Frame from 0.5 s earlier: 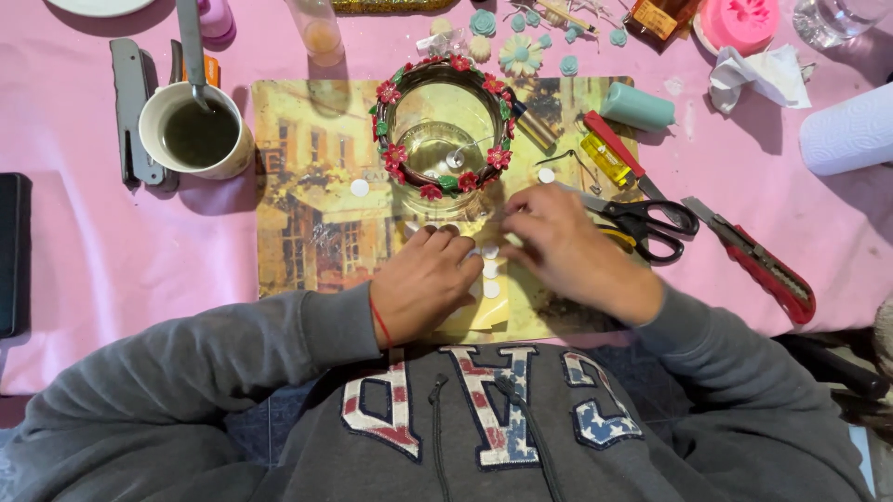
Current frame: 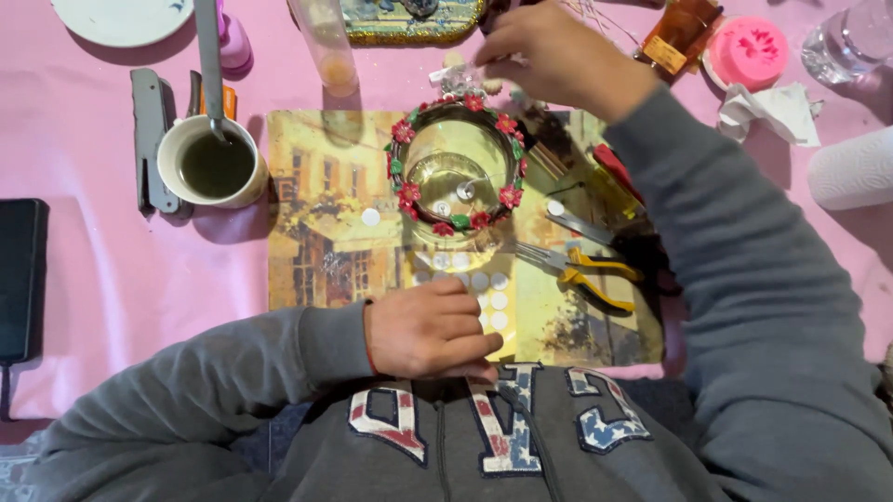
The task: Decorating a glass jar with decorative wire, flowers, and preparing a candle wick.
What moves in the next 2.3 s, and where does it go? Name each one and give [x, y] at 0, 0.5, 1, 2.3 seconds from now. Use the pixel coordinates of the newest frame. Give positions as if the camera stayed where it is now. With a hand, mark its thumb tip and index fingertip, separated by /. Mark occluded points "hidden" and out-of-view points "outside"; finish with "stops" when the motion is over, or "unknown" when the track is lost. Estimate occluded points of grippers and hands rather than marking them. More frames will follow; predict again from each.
small clear bag of metal wick tabs: [455, 79] [454, 78] [455, 84] [417, 41]
left hand: [498, 367]/[496, 339] [497, 371]/[486, 350] [372, 214]/[380, 216] [416, 73]/[401, 49]
right hand: [494, 74]/[485, 63] [453, 88]/[439, 65] [444, 86]/[448, 73] [430, 47]/[435, 29]

